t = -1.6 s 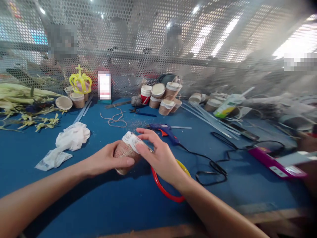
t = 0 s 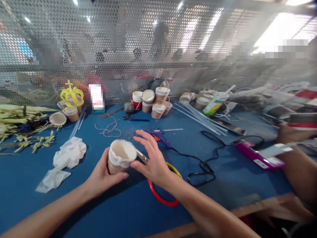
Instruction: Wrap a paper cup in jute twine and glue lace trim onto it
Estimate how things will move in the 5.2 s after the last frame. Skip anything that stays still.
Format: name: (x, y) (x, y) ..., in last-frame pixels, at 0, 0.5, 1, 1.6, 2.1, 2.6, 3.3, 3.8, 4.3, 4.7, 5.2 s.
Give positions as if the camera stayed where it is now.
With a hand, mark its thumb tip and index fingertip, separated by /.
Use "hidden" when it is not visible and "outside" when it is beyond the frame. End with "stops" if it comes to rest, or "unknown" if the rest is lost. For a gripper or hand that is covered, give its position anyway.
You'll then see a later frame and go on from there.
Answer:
twine-wrapped paper cup with white lace trim: (121, 157) (114, 151) (114, 148) (112, 150) (112, 150) (122, 148) (125, 154) (120, 142) (113, 136) (116, 142) (114, 142)
blue hot glue gun: (158, 135) (158, 135) (158, 135) (158, 135) (158, 135) (158, 135) (158, 135) (156, 135) (157, 118) (154, 135) (152, 143)
left hand: (127, 171)/(119, 149) (122, 161)/(114, 144) (116, 156)/(106, 135) (135, 215)/(138, 168) (109, 158)/(106, 131) (119, 160)/(119, 140) (121, 167)/(122, 145) (120, 156)/(118, 135) (104, 133)/(117, 138) (106, 141)/(119, 139) (104, 137)/(116, 144)
right hand: (128, 164)/(132, 140) (129, 174)/(128, 154) (138, 180)/(151, 197) (131, 224)/(137, 214) (148, 141)/(148, 143) (133, 148)/(131, 145) (138, 140)/(138, 146) (158, 136)/(157, 134) (152, 127)/(153, 131) (146, 139)/(144, 138) (145, 147)/(147, 147)

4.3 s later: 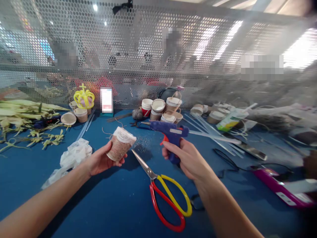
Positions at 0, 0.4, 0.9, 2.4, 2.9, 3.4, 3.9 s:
twine-wrapped paper cup with white lace trim: (120, 145) (123, 151) (121, 152) (120, 150) (119, 149) (118, 148) (117, 147)
blue hot glue gun: (168, 132) (163, 150) (160, 158) stops
left hand: (112, 141)/(124, 147) (114, 150)/(126, 148) (112, 145)/(123, 153) (111, 145)/(123, 147) (110, 144)/(121, 149) stops
right hand: (162, 141)/(163, 145) (154, 153)/(153, 151) (152, 161)/(154, 162) (151, 159)/(159, 165) stops

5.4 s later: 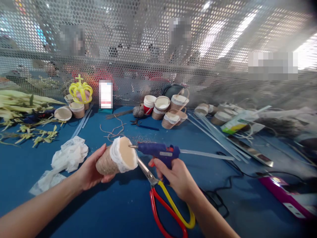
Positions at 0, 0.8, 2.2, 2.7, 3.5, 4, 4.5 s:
twine-wrapped paper cup with white lace trim: (117, 157) (118, 161) (118, 153) (118, 158) (117, 160) (118, 153) (118, 150)
blue hot glue gun: (159, 152) (162, 153) (158, 152) (164, 151) (160, 156) (166, 147) (157, 152)
left hand: (107, 144)/(120, 157) (109, 146)/(120, 155) (105, 144)/(118, 150) (109, 145)/(121, 154) (110, 144)/(122, 153) (105, 145)/(116, 149) (104, 145)/(117, 149)
right hand: (152, 157)/(150, 168) (155, 161)/(155, 168) (150, 156)/(148, 168) (155, 158)/(157, 167) (154, 162)/(157, 170) (161, 152)/(156, 164) (154, 156)/(149, 169)

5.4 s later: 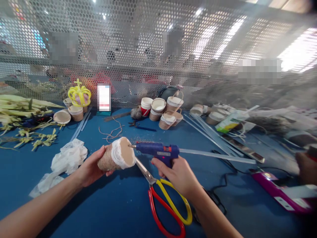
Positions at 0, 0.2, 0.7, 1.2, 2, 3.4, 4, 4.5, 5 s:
twine-wrapped paper cup with white lace trim: (117, 155) (118, 156) (117, 155) (119, 152) (120, 151) (117, 148) (120, 154) stops
blue hot glue gun: (158, 151) (157, 154) (160, 152) (168, 148) (164, 153) (165, 153) (156, 150) (153, 151) (158, 152)
left hand: (107, 147)/(119, 149) (107, 147)/(119, 150) (107, 147)/(118, 150) (109, 157)/(115, 145) (113, 163)/(118, 146) (111, 160)/(114, 142) (110, 166)/(120, 147) (109, 167)/(119, 148) (110, 162)/(114, 148)
right hand: (152, 158)/(157, 167) (152, 161)/(157, 167) (153, 160)/(160, 171) (160, 156)/(155, 159) (156, 160)/(162, 170) (157, 161)/(159, 168) (155, 154)/(150, 160) (153, 157)/(148, 164) (151, 158)/(156, 174)

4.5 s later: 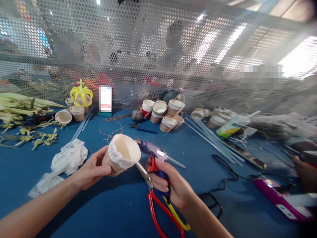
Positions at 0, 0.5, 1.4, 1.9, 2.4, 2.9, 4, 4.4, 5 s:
twine-wrapped paper cup with white lace trim: (121, 155) (119, 154) (118, 156) (119, 158) (120, 156) (120, 154) (120, 161) stops
blue hot glue gun: (155, 154) (159, 155) (161, 155) (164, 150) (156, 152) (155, 153) (164, 151) (160, 157) (164, 155)
left hand: (110, 169)/(120, 150) (111, 163)/(115, 150) (107, 160)/(119, 147) (105, 162)/(118, 153) (115, 172)/(119, 147) (115, 170)/(116, 148) (110, 167)/(121, 154) (106, 162)/(122, 156) (106, 167)/(120, 152)
right hand: (154, 159)/(149, 166) (152, 160)/(156, 178) (155, 163)/(160, 177) (158, 160)/(156, 170) (155, 155)/(151, 165) (151, 157)/(147, 168) (155, 160)/(157, 168) (154, 165)/(161, 176) (158, 165)/(159, 175)

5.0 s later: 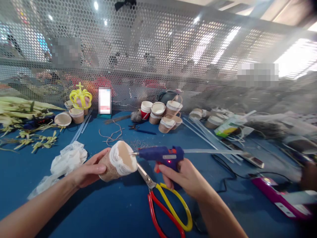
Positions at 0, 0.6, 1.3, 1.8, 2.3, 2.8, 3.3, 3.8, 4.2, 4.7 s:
twine-wrapped paper cup with white lace trim: (118, 162) (118, 167) (113, 165) (112, 164) (111, 164) (111, 166) (111, 164) (113, 168) (112, 163) (117, 162)
blue hot glue gun: (162, 155) (164, 156) (163, 161) (164, 161) (164, 161) (163, 163) (162, 163) (162, 158) (161, 161) (159, 161)
left hand: (105, 169)/(120, 153) (105, 172)/(123, 163) (101, 156)/(117, 162) (101, 156)/(120, 158) (101, 157)/(121, 156) (102, 158)/(123, 152) (100, 160)/(120, 151) (102, 163)/(123, 153) (102, 158)/(122, 150) (105, 166)/(118, 149)
right hand: (156, 165)/(159, 175) (156, 162)/(154, 167) (157, 169)/(156, 171) (158, 169)/(157, 172) (158, 170)/(163, 177) (157, 172)/(161, 176) (156, 171)/(162, 179) (155, 167)/(156, 174) stops

